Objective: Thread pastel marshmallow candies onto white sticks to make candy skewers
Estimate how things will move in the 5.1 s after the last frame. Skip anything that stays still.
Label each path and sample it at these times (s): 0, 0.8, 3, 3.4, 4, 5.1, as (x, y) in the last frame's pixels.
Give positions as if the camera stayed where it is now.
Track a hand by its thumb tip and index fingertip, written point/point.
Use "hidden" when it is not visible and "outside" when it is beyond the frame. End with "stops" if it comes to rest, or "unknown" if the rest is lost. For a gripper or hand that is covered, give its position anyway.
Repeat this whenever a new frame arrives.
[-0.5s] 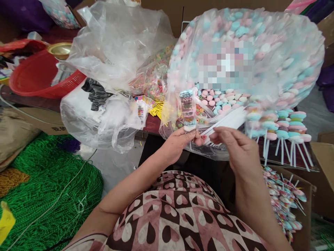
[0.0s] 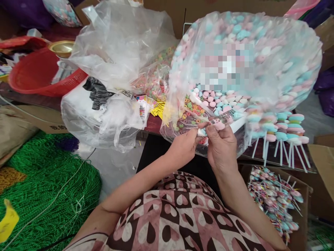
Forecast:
wrapped marshmallow skewer: (214, 125) hidden (159, 103) (164, 105) (179, 117) (167, 148)
gold twist tie: hidden hidden (156, 121) (162, 121) (163, 114) (159, 114)
right hand: (208, 124)/(209, 121) (165, 109)/(163, 107) (161, 122)/(159, 122) (165, 123)/(165, 124) (171, 130)/(167, 128) (178, 121)/(175, 122)

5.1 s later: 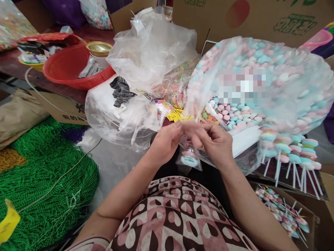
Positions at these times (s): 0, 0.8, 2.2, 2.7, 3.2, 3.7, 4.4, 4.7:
wrapped marshmallow skewer: (189, 153) (187, 127) (290, 215) hidden hidden hidden hidden hidden
gold twist tie: (185, 119) (200, 133) hidden hidden hidden hidden hidden hidden
clear printed candy wrapper: hidden hidden hidden hidden hidden (161, 109) (157, 112) (189, 117)
left hand: (184, 121)/(197, 131) (194, 135)/(196, 132) (222, 142)/(224, 139) (214, 139)/(215, 139) (186, 130)/(189, 128) (160, 109)/(155, 108) (154, 103)/(155, 105) (186, 117)/(190, 117)
right hand: (199, 128)/(196, 128) (201, 136)/(196, 138) (302, 212)/(295, 212) outside (217, 146)/(212, 142) (212, 149)/(208, 145) (209, 151)/(204, 147) (213, 129)/(203, 127)

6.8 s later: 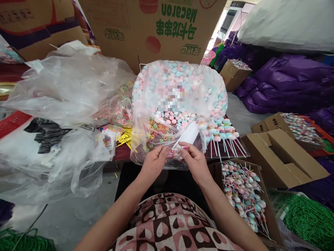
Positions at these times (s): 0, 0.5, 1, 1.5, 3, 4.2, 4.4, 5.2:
clear printed candy wrapper: (173, 149) (172, 147) (169, 145) (175, 150) (172, 156) (154, 165) (150, 164) (165, 165)
pastel marshmallow skewer: (228, 130) (228, 130) (226, 126) (182, 123) (164, 136) (159, 145) (156, 149) (163, 150)
left hand: (168, 147)/(166, 157) (158, 140)/(158, 151) (157, 141)/(161, 150) (162, 144)/(162, 154) (166, 152)/(170, 153) (152, 139)/(156, 135) (148, 135)/(154, 133) (162, 139)/(165, 142)
right hand: (181, 149)/(180, 153) (214, 143)/(214, 140) (226, 143)/(222, 142) (197, 147)/(191, 145) (183, 155)/(179, 156) (170, 161)/(168, 165) (169, 164)/(167, 168) (170, 165)/(164, 169)

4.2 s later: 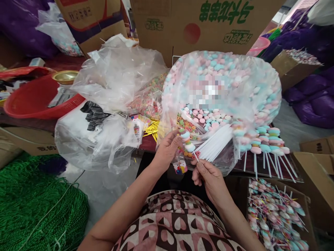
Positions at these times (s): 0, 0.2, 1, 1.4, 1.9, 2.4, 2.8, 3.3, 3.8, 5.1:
clear printed candy wrapper: (179, 161) (176, 159) (190, 164) (192, 146) (196, 140) (200, 135) (203, 143) (208, 148) (204, 143) (208, 146)
pastel marshmallow skewer: (187, 142) (183, 145) (190, 149) (214, 138) (227, 135) (218, 136) (217, 140) (228, 132) (226, 113) (217, 113)
pink marshmallow: hidden hidden hidden hidden hidden (201, 116) (207, 123) (206, 131) (198, 128) (212, 132)
left hand: (182, 135)/(184, 131) (179, 130)/(183, 128) (192, 136)/(192, 140) (191, 129)/(192, 127) (198, 119)/(195, 119) (208, 114)/(204, 117) (211, 120)/(209, 121) (206, 127)/(207, 126) (203, 125)/(202, 127) (208, 133)/(209, 130)
right hand: (197, 162)/(192, 164) (195, 164)/(190, 167) (195, 165)/(187, 167) (219, 156)/(211, 157) (230, 155)/(222, 155) (226, 153)/(216, 152) (225, 156)/(214, 155) (231, 154)/(224, 150) (227, 120)/(221, 120) (215, 130)/(213, 126)

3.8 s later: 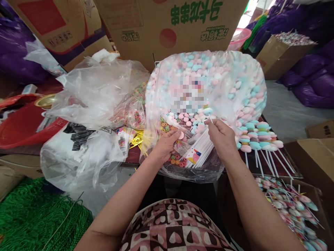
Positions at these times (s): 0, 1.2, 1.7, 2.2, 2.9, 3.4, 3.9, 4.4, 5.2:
clear printed candy wrapper: (188, 151) (192, 154) hidden hidden (183, 159) (184, 159) (186, 159) (182, 160) (177, 157)
pastel marshmallow skewer: (207, 116) (196, 117) (180, 128) (183, 126) (192, 158) (193, 158) (194, 157) (184, 152) (196, 132)
pink marshmallow: (181, 135) (194, 138) hidden hidden (177, 143) (177, 143) (182, 142) (178, 142) (194, 120)
left hand: (184, 132)/(186, 133) (189, 140)/(191, 136) unknown
right hand: (209, 123)/(204, 123) (197, 136)/(196, 131) (188, 145)/(186, 140) (191, 145)/(190, 138) (208, 172)/(203, 168) (207, 172)/(203, 168) (209, 175)/(204, 167) (194, 171)/(190, 165) (196, 156)/(196, 151)

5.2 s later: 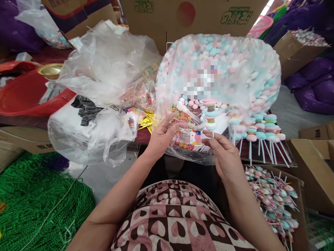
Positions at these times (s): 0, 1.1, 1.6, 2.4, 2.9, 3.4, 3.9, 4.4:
clear printed candy wrapper: (189, 137) (190, 140) (190, 135) (189, 141) (183, 139) stops
pastel marshmallow skewer: (211, 114) (203, 108) (209, 111) (196, 112) (204, 124) (204, 140) (206, 144) (203, 142)
pink marshmallow: (210, 102) (203, 95) (208, 95) (192, 99) (196, 110) (193, 130) (195, 135) (193, 133)
left hand: (180, 124)/(179, 112) (179, 129)/(175, 138) (177, 126)/(173, 135) (184, 133)/(180, 143) (164, 117)/(162, 131) (166, 119)/(163, 129) (170, 120)/(165, 130) (170, 120)/(167, 130)
right hand: (209, 137)/(207, 133) (203, 131)/(200, 129) (212, 133)/(208, 131) (200, 137)/(194, 137) (214, 147)/(207, 144) (221, 155)/(213, 155) (224, 159)/(215, 161) (221, 160)/(213, 157)

